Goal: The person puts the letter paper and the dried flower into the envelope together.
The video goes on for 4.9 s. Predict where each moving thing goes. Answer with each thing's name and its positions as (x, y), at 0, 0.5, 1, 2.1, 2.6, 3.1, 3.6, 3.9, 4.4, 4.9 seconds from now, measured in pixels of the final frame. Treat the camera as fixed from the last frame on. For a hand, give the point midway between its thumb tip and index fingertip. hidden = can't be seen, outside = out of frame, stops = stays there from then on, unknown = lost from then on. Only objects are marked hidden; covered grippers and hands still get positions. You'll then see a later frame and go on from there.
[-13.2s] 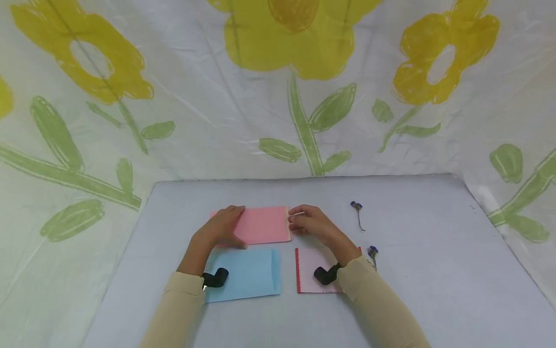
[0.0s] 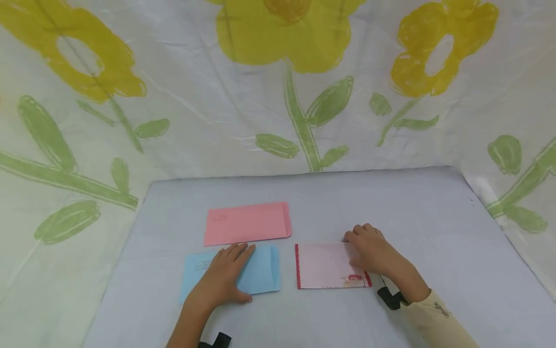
pink letter paper with red edges: (332, 265) (333, 252) (319, 254) (308, 274) (306, 274) (304, 268) (302, 267) (302, 267) (311, 266) (315, 266)
blue envelope: (231, 273) (231, 272) (231, 272) (231, 272) (231, 271) (231, 271) (232, 271) (232, 271) (240, 270) (245, 271)
left hand: (250, 273) (249, 272) (249, 272) (249, 272) (249, 272) (249, 273) (250, 272) (251, 272) (260, 272) (264, 273)
right hand: (344, 253) (354, 245) (342, 250) (323, 260) (321, 257) (326, 251) (330, 247) (330, 247) (339, 249) (342, 250)

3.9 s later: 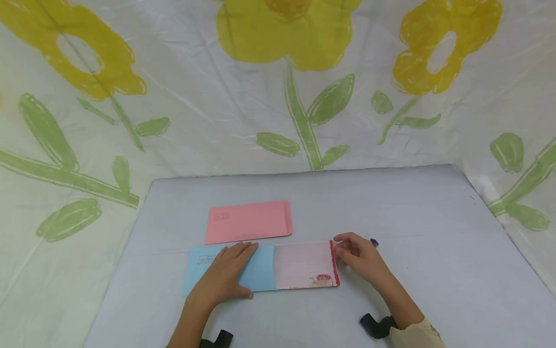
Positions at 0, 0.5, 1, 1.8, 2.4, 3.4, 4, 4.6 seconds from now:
pink letter paper with red edges: (303, 266) (311, 264) (316, 264) (311, 267) (308, 268) (304, 268) (302, 269) (299, 269)
blue envelope: (233, 270) (241, 269) (246, 270) (246, 270) hidden hidden (246, 271) (246, 270)
left hand: (252, 270) (260, 271) (265, 272) (266, 272) unknown
right hand: (331, 246) (340, 248) (343, 249) (335, 254) (328, 256) (319, 259) (312, 262) (307, 263)

